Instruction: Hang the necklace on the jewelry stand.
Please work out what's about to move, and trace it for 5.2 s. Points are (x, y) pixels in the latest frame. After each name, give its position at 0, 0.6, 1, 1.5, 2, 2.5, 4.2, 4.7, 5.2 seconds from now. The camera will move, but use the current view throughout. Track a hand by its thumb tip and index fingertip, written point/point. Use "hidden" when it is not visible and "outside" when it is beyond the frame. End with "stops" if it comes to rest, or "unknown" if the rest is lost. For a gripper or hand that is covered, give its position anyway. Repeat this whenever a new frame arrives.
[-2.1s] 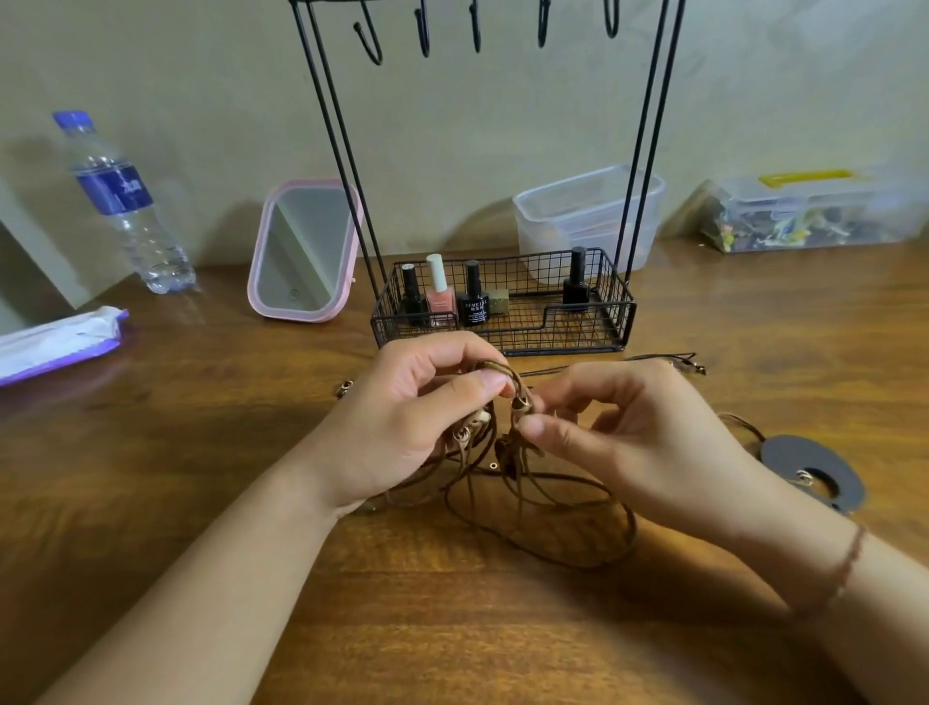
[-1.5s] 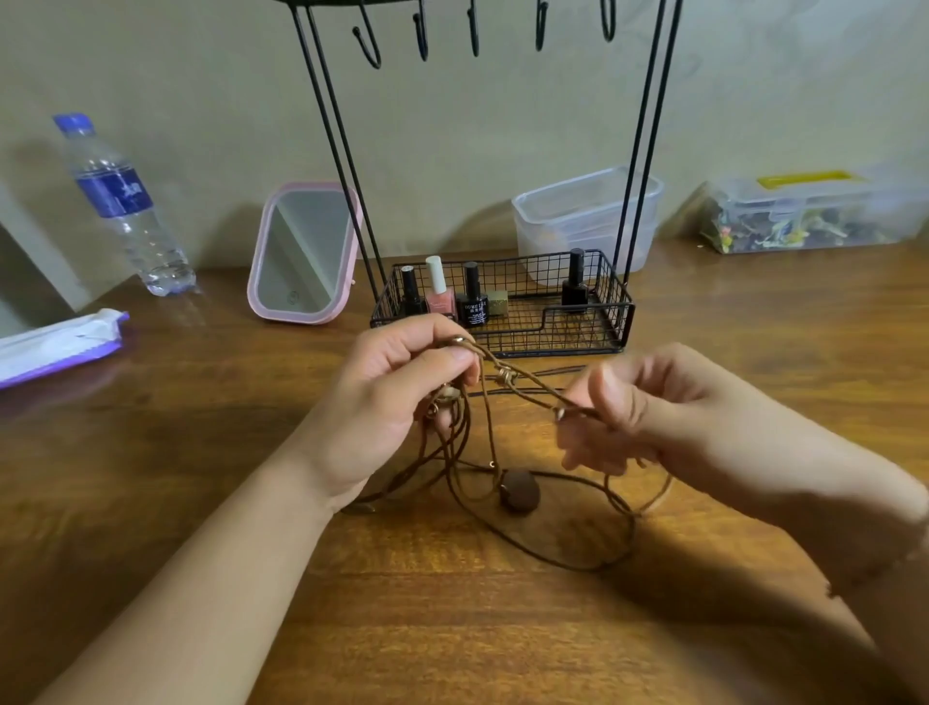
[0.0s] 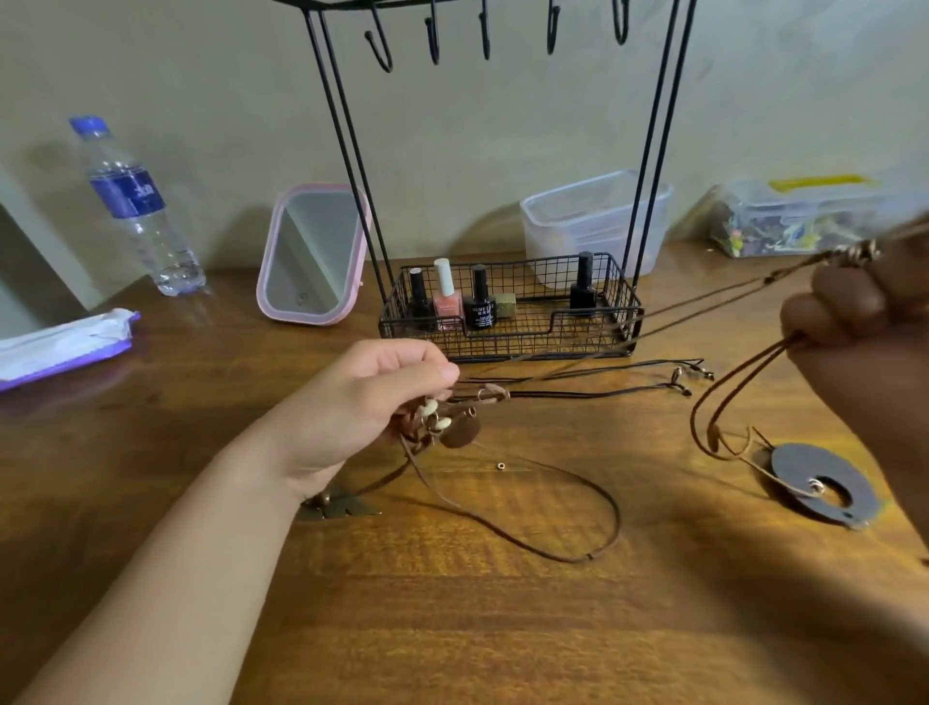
tangled brown cord necklace with beads and star charm: (436, 419) (462, 451) (475, 456) (500, 410) (574, 408) (567, 451) (565, 417) (519, 427) (486, 413)
cord necklace with metal leaf pendant: (345, 506) (342, 507) (339, 505) (362, 504) (555, 489) (588, 498) (577, 487) (569, 483) (500, 449)
cord necklace with brown disc pendant: (460, 429) (473, 476) (500, 475) (512, 419) (569, 381) (574, 468) (570, 414) (536, 410) (511, 437)
left hand: (461, 369)/(449, 409) (483, 403)/(478, 415) (471, 410)/(457, 413) (418, 311)/(421, 343) (316, 262)/(310, 362) (556, 428)/(565, 390) (574, 421)/(556, 415) (480, 354)/(498, 372) (393, 306)/(404, 340)
right hand: outside/(769, 39) (567, 400)/(565, 366) (531, 426)/(534, 454) (558, 392)/(579, 440) (582, 390)/(596, 424) (583, 395)/(557, 413) (654, 542)/(549, 371) (620, 529)/(521, 357) (628, 497)/(528, 368)

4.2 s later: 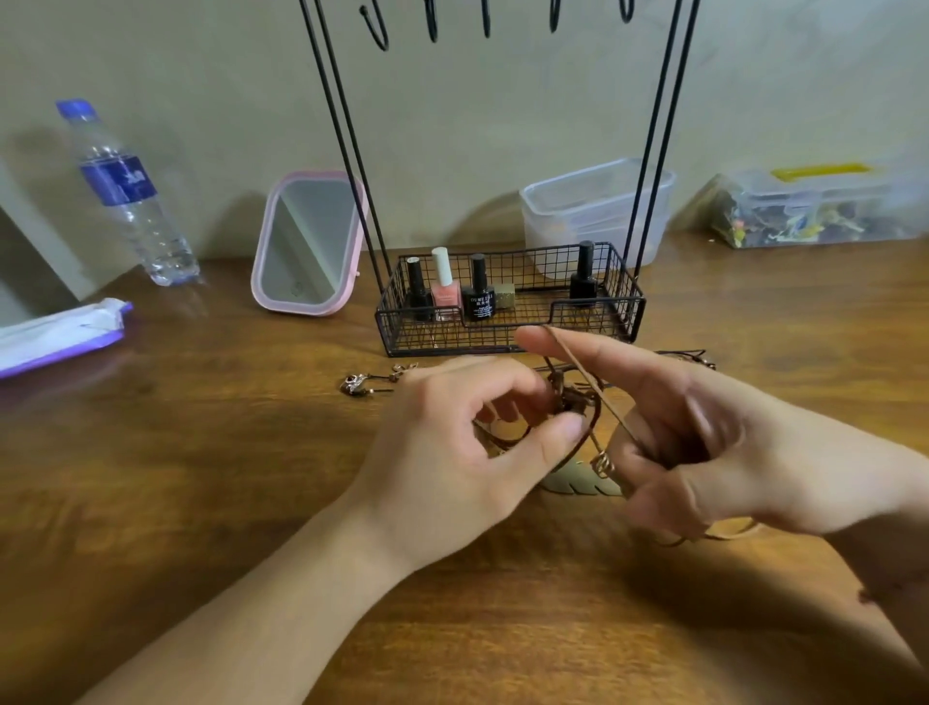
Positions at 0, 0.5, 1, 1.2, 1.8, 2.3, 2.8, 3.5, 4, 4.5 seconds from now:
tangled brown cord necklace with beads and star charm: (566, 407) (519, 418) (484, 403) (489, 417) (504, 454) (514, 440) (517, 463) (453, 433) (472, 460) (435, 484)
cord necklace with metal leaf pendant: (578, 478) (570, 474) (500, 440) (506, 491) (491, 498) (569, 472) (546, 510) (531, 511) (518, 512) (604, 397)
cord necklace with brown disc pendant: (572, 404) (536, 400) (509, 427) (537, 428) (530, 487) (542, 462) (535, 471) (445, 469) (516, 475) (514, 548)
left hand: (575, 411)/(556, 405) (479, 344)/(497, 362) (390, 293)/(401, 328) (464, 336)/(455, 362) (526, 385)/(539, 407) (444, 320)/(441, 355) (522, 402)/(522, 439) unknown
right hand: (656, 534)/(551, 360) (622, 521)/(522, 346) (629, 489)/(528, 358) (640, 487)/(544, 330) (598, 541)/(493, 394) (662, 508)/(548, 365) (650, 537)/(535, 379) (626, 552)/(507, 410) (505, 453)/(512, 416) (589, 367)/(586, 395)

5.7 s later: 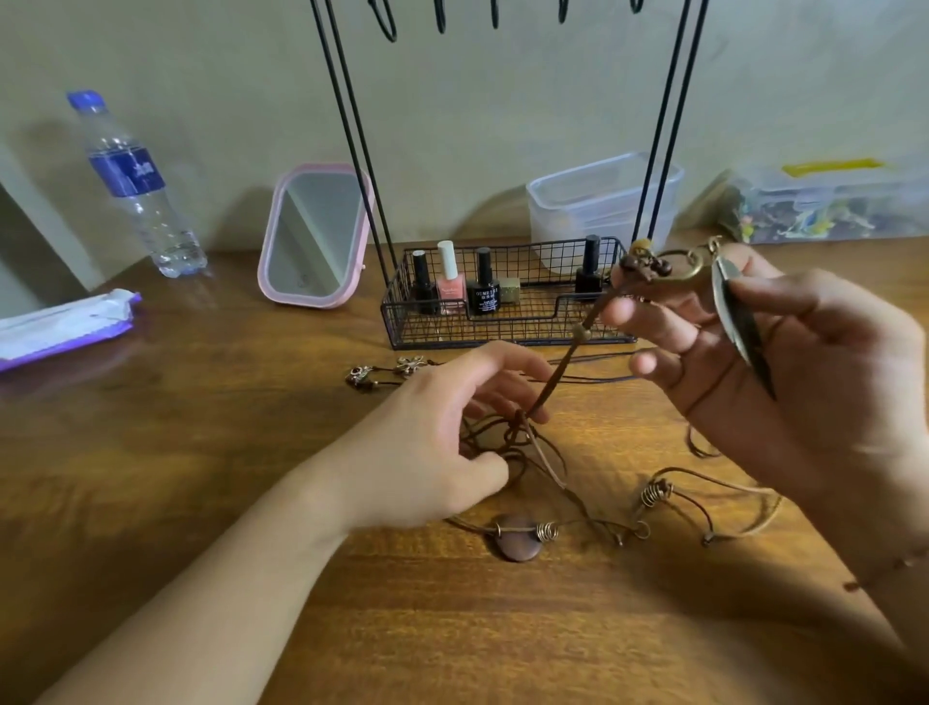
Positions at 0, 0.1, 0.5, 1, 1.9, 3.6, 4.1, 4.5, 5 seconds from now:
tangled brown cord necklace with beads and star charm: (511, 454) (514, 457) (466, 484) (464, 482) (461, 489) (518, 477) (531, 472) (554, 464) (542, 455)
cord necklace with metal leaf pendant: (737, 320) (730, 327) (669, 365) (629, 390) (306, 215) (81, 256) (521, 367) (345, 258) (269, 262)
left hand: (508, 449)/(554, 379) (528, 438)/(552, 386) (522, 385)/(519, 371) (530, 354)/(550, 347) (311, 226)/(335, 242) (101, 243)/(130, 257) (541, 393)/(550, 390) (372, 283)/(381, 278) (294, 270)/(296, 275)
right hand: (733, 294)/(698, 297) (722, 300)/(694, 305) (653, 346)/(635, 357) (606, 395)/(602, 387) (651, 308)/(593, 332) (549, 441)/(549, 451) (550, 387)/(542, 416) (543, 414)/(552, 444) (537, 457)/(527, 448)

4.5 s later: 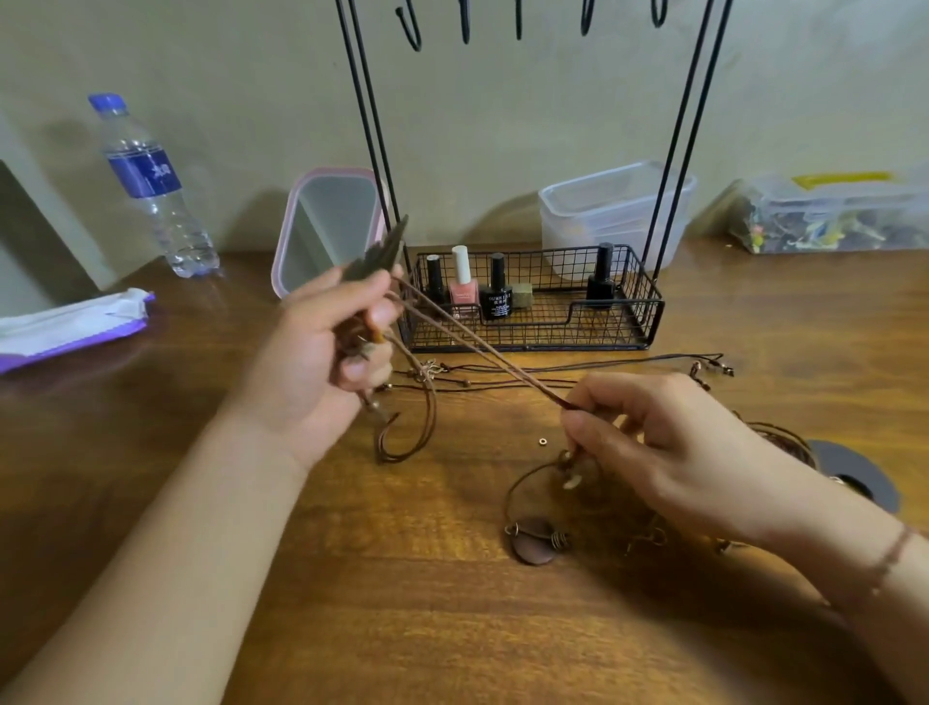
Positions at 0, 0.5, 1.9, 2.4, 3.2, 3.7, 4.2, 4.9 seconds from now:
tangled brown cord necklace with beads and star charm: (570, 468) (558, 459) (546, 375) (556, 391) (585, 381) (567, 410) (433, 348) (522, 396)
cord necklace with metal leaf pendant: (377, 262) (300, 265) (467, 353) (476, 366) (438, 419) (399, 542) stops
cord necklace with brown disc pendant: (534, 541) (534, 541) (610, 531) (612, 531) (621, 528) (638, 529) (780, 410) (768, 425)
left hand: (395, 287)/(403, 282) (314, 273)/(317, 278) (481, 364)/(473, 363) (508, 404)/(504, 403) (491, 440)/(469, 460) (619, 456)/(612, 381) (447, 306)/(463, 350) (526, 416)/(559, 390)
right hand: (561, 419)/(571, 449) (555, 461)/(546, 452) (628, 394)/(592, 356) (598, 383)/(592, 409) (627, 366)/(623, 391) (613, 392)/(595, 415) (745, 293)/(718, 323) (572, 401)/(546, 367)

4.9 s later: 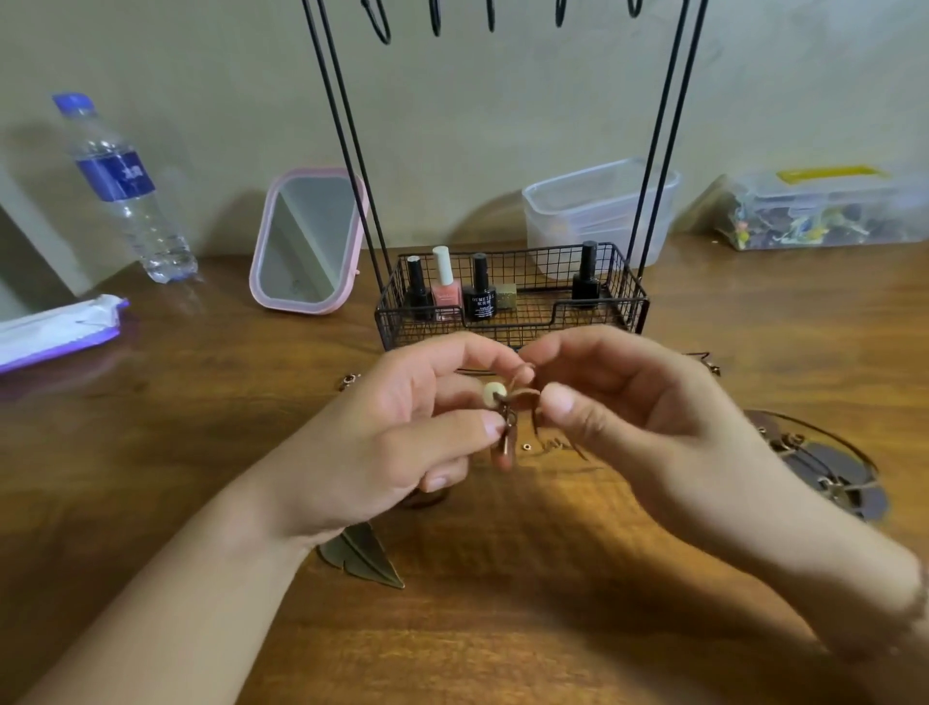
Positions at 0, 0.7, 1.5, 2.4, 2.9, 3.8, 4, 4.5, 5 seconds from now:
tangled brown cord necklace with beads and star charm: (501, 403) (514, 428) (523, 406) (538, 394) (532, 410) (538, 387) (538, 396) (533, 394) (528, 421)
left hand: (503, 424)/(537, 396) (528, 475)/(518, 404) (507, 400)/(521, 418) (523, 422)/(532, 376) (506, 386)/(537, 359) (521, 386)/(527, 410) (508, 369)/(520, 389) (465, 344)/(479, 365) (467, 344)/(478, 363)
right hand: (549, 409)/(523, 372) (542, 442)/(526, 451) (543, 405)/(540, 409) (570, 378)/(563, 397) (536, 443)/(526, 433) (550, 395)/(544, 382) (554, 426)/(563, 397) (557, 392)/(562, 418) (548, 413)/(554, 432)

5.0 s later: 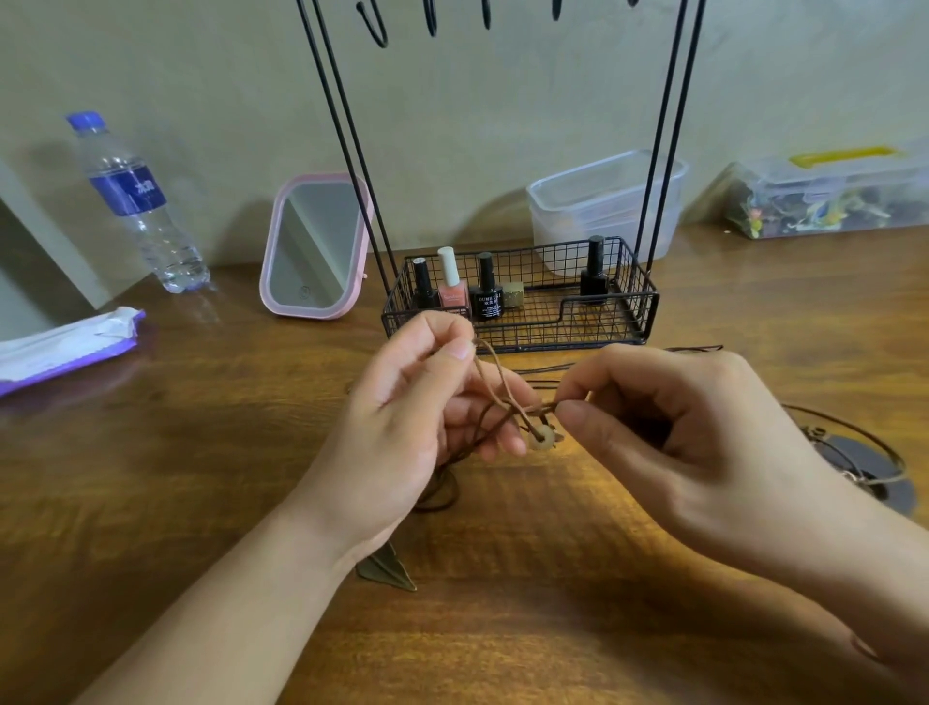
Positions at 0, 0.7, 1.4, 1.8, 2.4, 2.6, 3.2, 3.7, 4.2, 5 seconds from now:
tangled brown cord necklace with beads and star charm: (534, 422) (521, 438) (502, 439) (495, 425) (520, 452) (519, 451) (513, 442) (509, 460) (505, 433) (530, 426)
left hand: (470, 345)/(482, 364) (473, 457)/(534, 378) (485, 441)/(547, 376) (523, 439)/(549, 364) (495, 395)/(520, 331) (494, 400)/(523, 345) (486, 393)/(531, 347) (488, 397)/(529, 355) (488, 433)/(497, 416) (484, 421)/(491, 419)
right hand: (554, 413)/(561, 431) (583, 402)/(600, 439) (527, 456)/(550, 486) (525, 440)/(507, 446) (531, 432)/(546, 419) (534, 469)/(539, 452) (511, 500)/(528, 433) (522, 444)/(525, 464) (568, 386)/(561, 425) (563, 398)/(574, 432)

